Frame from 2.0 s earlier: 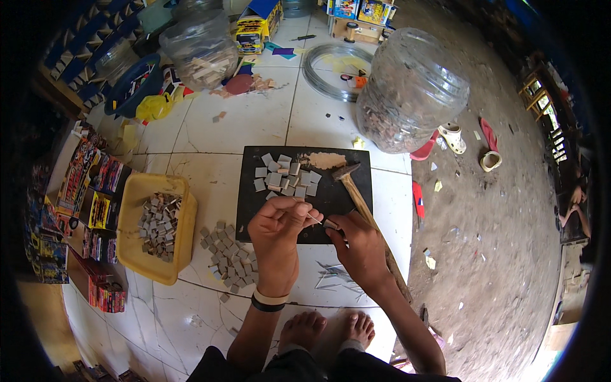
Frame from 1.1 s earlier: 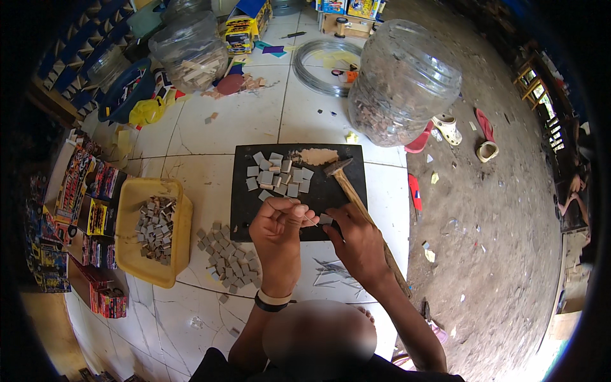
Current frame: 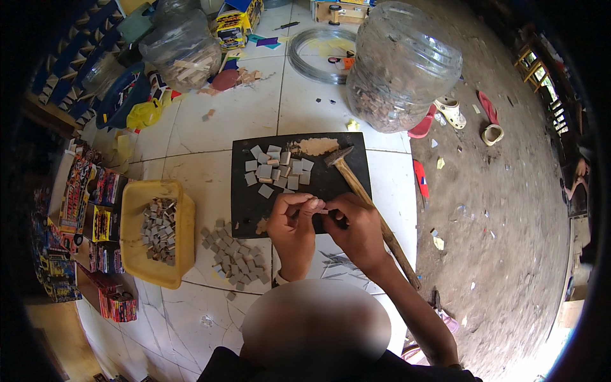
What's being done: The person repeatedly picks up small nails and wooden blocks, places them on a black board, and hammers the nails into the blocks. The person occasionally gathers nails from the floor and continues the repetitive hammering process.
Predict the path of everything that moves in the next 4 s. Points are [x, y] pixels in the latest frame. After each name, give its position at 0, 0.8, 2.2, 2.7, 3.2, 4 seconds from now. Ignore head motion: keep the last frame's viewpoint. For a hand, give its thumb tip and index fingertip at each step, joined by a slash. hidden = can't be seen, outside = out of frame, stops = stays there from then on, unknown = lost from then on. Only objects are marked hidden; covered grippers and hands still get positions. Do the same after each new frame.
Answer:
wooden-handled hammer: [371, 207] [371, 207] [374, 230] [369, 231] [365, 231] [377, 206]
left hand: [314, 200]/[309, 199] [318, 201]/[316, 202] [318, 208]/[320, 208] [317, 204]/[318, 204] [318, 203]/[318, 205] [274, 212]/[273, 209]
right hand: [328, 218]/[327, 207] [328, 218]/[326, 207] [394, 275]/[382, 235] [393, 270]/[376, 231] [392, 280]/[373, 226] [386, 234]/[380, 201]

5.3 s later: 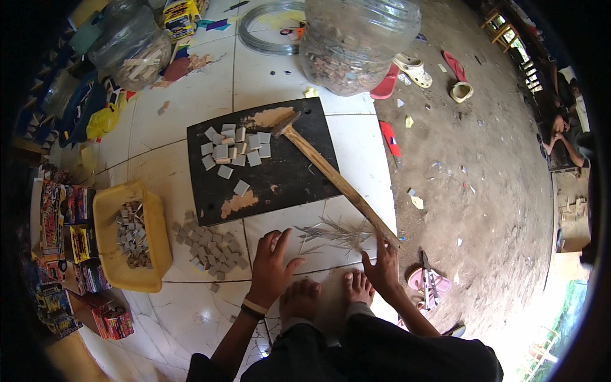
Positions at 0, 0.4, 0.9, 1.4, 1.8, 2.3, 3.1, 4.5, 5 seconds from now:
large bunch of thin nails: [336, 235] [326, 228] [324, 228] [333, 236] [331, 237] [331, 237] [334, 235] [334, 244] [335, 241]
left hand: [297, 251]/[288, 226] [317, 241]/[315, 221] [299, 216]/[305, 196] [319, 235]/[325, 209] [325, 258]/[326, 220] [315, 247]/[319, 225] [323, 247]/[332, 220] [323, 250]/[331, 230] [303, 258]/[303, 231]
right hand: [362, 253]/[373, 229] [341, 231]/[341, 210] [345, 219]/[333, 197] [349, 241]/[339, 221] [341, 260]/[349, 231] [350, 251]/[360, 233] [335, 252]/[344, 226] [334, 252]/[336, 235] [356, 258]/[364, 237]

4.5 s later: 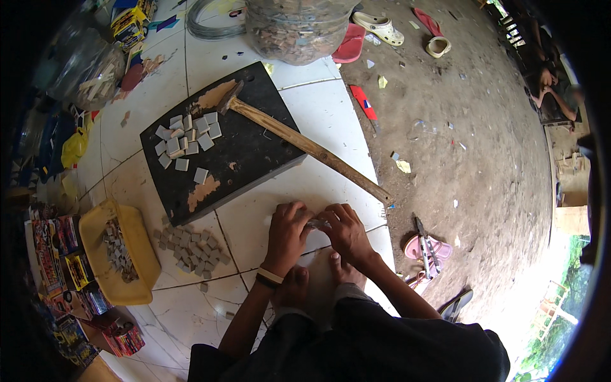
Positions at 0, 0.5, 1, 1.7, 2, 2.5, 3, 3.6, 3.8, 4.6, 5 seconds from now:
left hand: [308, 231]/[312, 209] [287, 242]/[281, 214] [308, 240]/[299, 201] [295, 233]/[293, 207] [307, 238]/[299, 209] [317, 246]/[315, 197] [318, 240]/[315, 200] [312, 238]/[299, 199] [320, 235]/[309, 198] [315, 228]/[312, 194] [315, 235]/[317, 199]
right hand: [319, 231]/[318, 213] [344, 234]/[348, 210] [329, 240]/[334, 198] [335, 224]/[341, 205] [341, 231]/[337, 212] [331, 242]/[327, 199] [335, 215]/[341, 195] [346, 214]/[343, 199] [344, 225]/[339, 207] [330, 221]/[329, 197] [324, 235]/[320, 214]

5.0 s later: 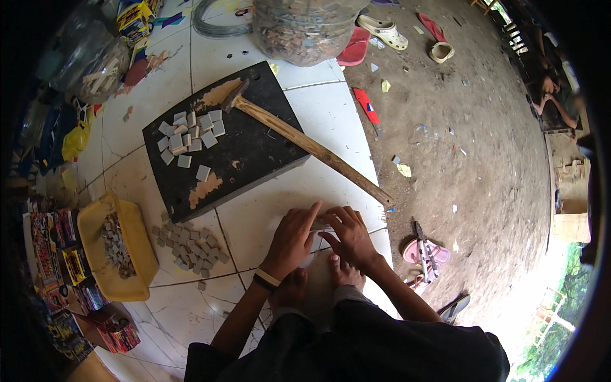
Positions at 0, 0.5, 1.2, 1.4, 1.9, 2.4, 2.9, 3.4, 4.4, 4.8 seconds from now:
left hand: [314, 237]/[318, 201] [312, 232]/[317, 200] [316, 239]/[310, 206] [312, 234]/[312, 201] [313, 234]/[319, 202] [317, 238]/[315, 201] [318, 233]/[331, 203] [315, 238]/[331, 208] [314, 234]/[316, 201] [317, 231]/[332, 204]
right hand: [323, 237]/[320, 215] [321, 234]/[322, 215] [343, 234]/[343, 213] [342, 229]/[345, 204] [340, 231]/[344, 211] [343, 234]/[342, 214] [327, 240]/[333, 213] [327, 234]/[337, 221] [344, 234]/[348, 210] [333, 235]/[334, 214]

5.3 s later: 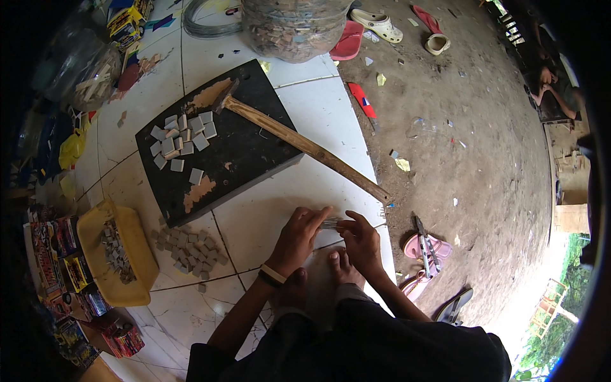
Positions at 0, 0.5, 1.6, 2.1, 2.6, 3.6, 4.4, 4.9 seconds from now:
large bunch of thin nails: [330, 224] [329, 224] hidden [315, 208] [291, 228] [272, 225] [230, 226] [210, 235]
small bunch of thin nails: hidden hidden hidden hidden hidden [310, 229] [303, 211] [307, 207]
left hand: [318, 231]/[328, 204] [317, 230]/[326, 204] [312, 225]/[316, 197] [291, 224]/[284, 204] [267, 205]/[292, 213] [247, 213]/[267, 210] [211, 212]/[228, 228] [194, 220]/[207, 236]
right hand: [349, 232]/[348, 213] [349, 227]/[349, 208] [330, 223]/[328, 212] [324, 209]/[325, 206] [303, 243]/[299, 227] [332, 217]/[329, 210] [306, 225]/[301, 201] [260, 230]/[245, 215]

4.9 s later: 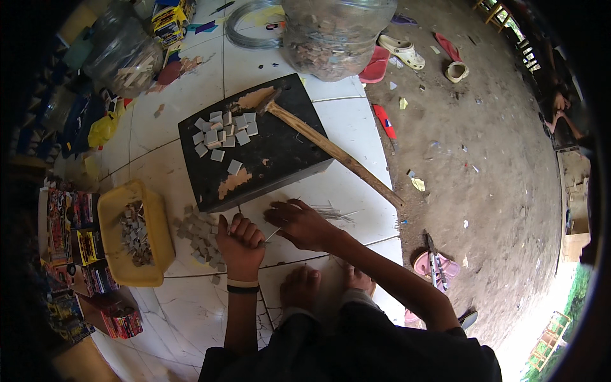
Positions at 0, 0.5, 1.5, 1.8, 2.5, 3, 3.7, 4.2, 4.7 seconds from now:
wooden-handled hammer: [332, 149] [332, 149] [369, 167] [367, 171] stops
large bunch of thin nails: [235, 227] [223, 174] [300, 127] [285, 130] stops
small bunch of thin nails: [327, 212] [327, 212] [327, 212] [327, 212] [326, 202] [316, 204] [329, 229] [339, 231] [342, 233]
left hand: [219, 213]/[230, 230] [216, 155]/[232, 184] [312, 107]/[300, 113] [272, 130]/[276, 123] [306, 221]/[294, 194] [299, 213]/[289, 188] [305, 244]/[298, 213] [324, 242]/[328, 219] [329, 242]/[333, 212]
right hand: [281, 232]/[268, 216] [316, 229]/[312, 216] [377, 198]/[381, 193] [361, 213]/[379, 186] [329, 217]/[331, 184] [318, 206]/[312, 183] [354, 239]/[355, 216] [344, 243]/[348, 221] [336, 244]/[339, 215]

